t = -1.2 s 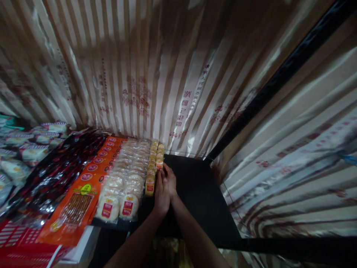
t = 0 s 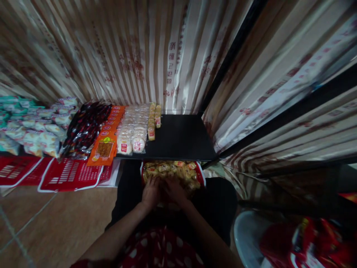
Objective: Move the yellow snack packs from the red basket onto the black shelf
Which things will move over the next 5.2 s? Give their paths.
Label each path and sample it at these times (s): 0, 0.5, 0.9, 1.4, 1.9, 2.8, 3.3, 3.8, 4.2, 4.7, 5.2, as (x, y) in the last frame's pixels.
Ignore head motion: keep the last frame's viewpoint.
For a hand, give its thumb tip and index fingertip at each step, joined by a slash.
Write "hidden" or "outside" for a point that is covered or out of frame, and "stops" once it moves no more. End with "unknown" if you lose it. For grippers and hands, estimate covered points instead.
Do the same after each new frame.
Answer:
small yellow snack pack with red label: hidden (164, 180) (169, 167) (165, 160) (162, 158) (160, 126) stops
left hand: (157, 190)/(160, 179) (158, 185)/(161, 177) (166, 176)/(167, 169) (163, 164)/(165, 162) (164, 157)/(166, 159) (164, 136)/(161, 129) (163, 134)/(160, 129) (163, 133)/(161, 128) (164, 138)/(165, 135) (179, 175)/(183, 171) (174, 180)/(176, 180)
right hand: (166, 187)/(162, 180) (168, 183)/(166, 180) (171, 171)/(171, 165) (171, 165)/(168, 159) (167, 161)/(161, 152) (161, 127)/(162, 125) (161, 128)/(163, 125) (161, 127)/(161, 126) (166, 137)/(165, 132) (184, 171)/(180, 167) (181, 182)/(177, 177)

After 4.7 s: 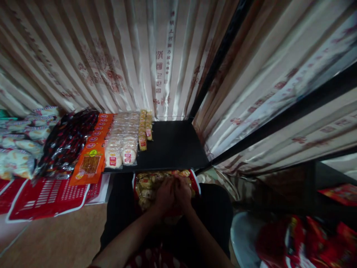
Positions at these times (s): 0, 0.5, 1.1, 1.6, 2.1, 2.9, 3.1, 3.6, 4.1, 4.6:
small yellow snack pack with red label: hidden hidden hidden (161, 185) (164, 179) (157, 168) (156, 159) (153, 136) (149, 136) (149, 136)
left hand: (173, 186)/(177, 181) (169, 192)/(171, 190) (167, 193)/(168, 195) (157, 186)/(159, 188) (159, 168)/(159, 176) (156, 169)/(159, 163) (154, 161)/(156, 151) (156, 150)/(155, 142) (154, 147)/(151, 141) (153, 147)/(152, 141)
right hand: (178, 181)/(174, 177) (176, 193)/(171, 187) (174, 195)/(170, 190) (169, 192)/(163, 183) (168, 180)/(165, 175) (161, 170)/(159, 162) (159, 162)/(157, 157) (155, 139)/(155, 136) (152, 139)/(155, 134) (152, 141)/(152, 138)

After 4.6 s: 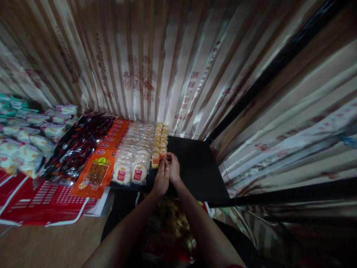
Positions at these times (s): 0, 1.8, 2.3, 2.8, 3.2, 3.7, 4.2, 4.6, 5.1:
small yellow snack pack with red label: hidden hidden (176, 210) (177, 210) (183, 202) (170, 170) (163, 161) (163, 159) (163, 157)
right hand: (166, 159)/(165, 155) (173, 210)/(172, 206) (180, 223)/(179, 211) (183, 232)/(181, 217) (188, 211)/(189, 197) (175, 174)/(177, 164) (166, 162)/(168, 154) (166, 162)/(166, 155) (165, 160)/(167, 153)

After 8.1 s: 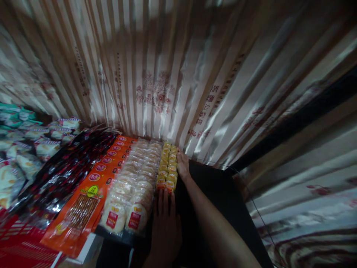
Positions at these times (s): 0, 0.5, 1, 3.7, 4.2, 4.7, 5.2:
left hand: (176, 214)/(173, 195) (176, 214)/(173, 194) (173, 212)/(173, 193) (172, 213)/(173, 194) (170, 213)/(171, 194) (167, 216)/(169, 197) (166, 211)/(165, 192)
right hand: (180, 153)/(176, 149) (169, 146)/(169, 141) (165, 150)/(164, 145) (179, 171)/(180, 162) (169, 187)/(175, 174) stops

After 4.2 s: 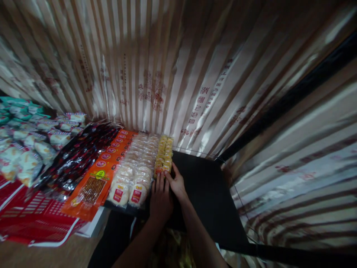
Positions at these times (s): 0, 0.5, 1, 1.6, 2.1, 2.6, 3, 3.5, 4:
left hand: (167, 191)/(168, 176) (164, 193)/(166, 179) (163, 190)/(162, 175) (163, 189)/(159, 174) (167, 207)/(170, 190) (157, 184)/(164, 174) (156, 153)/(160, 147) (167, 149)/(165, 142) (174, 151)/(173, 143)
right hand: (166, 171)/(171, 162) (167, 172)/(173, 163) (167, 171)/(172, 162) (169, 171)/(176, 163) (162, 182)/(160, 177) unknown

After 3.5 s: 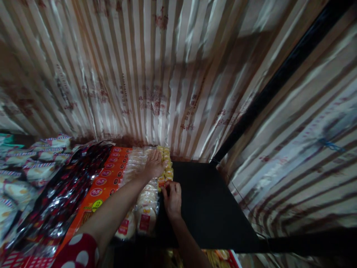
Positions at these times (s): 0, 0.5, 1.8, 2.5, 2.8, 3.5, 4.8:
left hand: (165, 161)/(162, 153) (174, 162)/(170, 154) (180, 163)/(175, 155) (179, 196)/(178, 180) (180, 219)/(179, 197) (178, 213)/(174, 197) (174, 203)/(170, 189)

